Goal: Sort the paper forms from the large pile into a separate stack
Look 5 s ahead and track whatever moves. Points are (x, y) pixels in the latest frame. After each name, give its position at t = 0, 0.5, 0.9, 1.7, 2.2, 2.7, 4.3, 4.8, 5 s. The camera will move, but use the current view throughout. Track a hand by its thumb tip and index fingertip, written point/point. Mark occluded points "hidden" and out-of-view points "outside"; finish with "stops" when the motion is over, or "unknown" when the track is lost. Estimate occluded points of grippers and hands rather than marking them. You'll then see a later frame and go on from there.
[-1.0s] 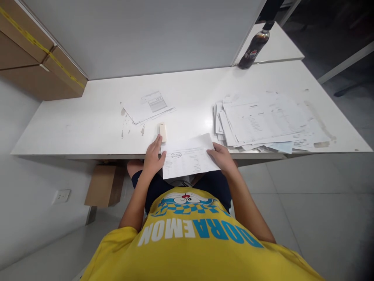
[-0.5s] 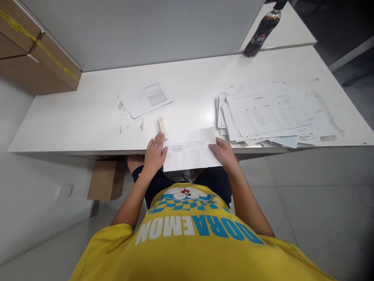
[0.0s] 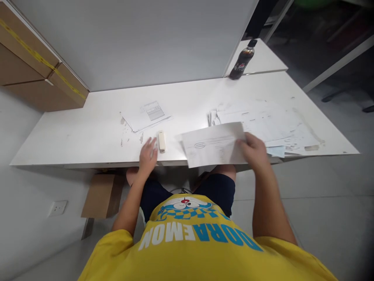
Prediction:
white form with oval stamp: (214, 145) (239, 124) (241, 127) stops
white form with gray table: (147, 115) (147, 117) (188, 142) (198, 139) hidden hidden hidden hidden hidden
white form with printed lines: hidden hidden (144, 117) (147, 117) (196, 141) (192, 142) (194, 142) stops
left hand: (155, 146)/(154, 135) (142, 125)/(144, 127) (171, 152)/(177, 153) (138, 126)/(141, 128) (182, 161)/(187, 160) (177, 160)/(181, 157) (182, 161)/(184, 159) (176, 162)/(184, 158) (174, 163)/(182, 160)
right hand: (238, 141)/(234, 139) (237, 131)/(238, 123) (201, 140)/(195, 140) (213, 137)/(203, 135) (221, 138)/(205, 135) (216, 145)/(208, 143) (215, 148)/(210, 147) (215, 148)/(210, 149) (226, 141)/(224, 147)

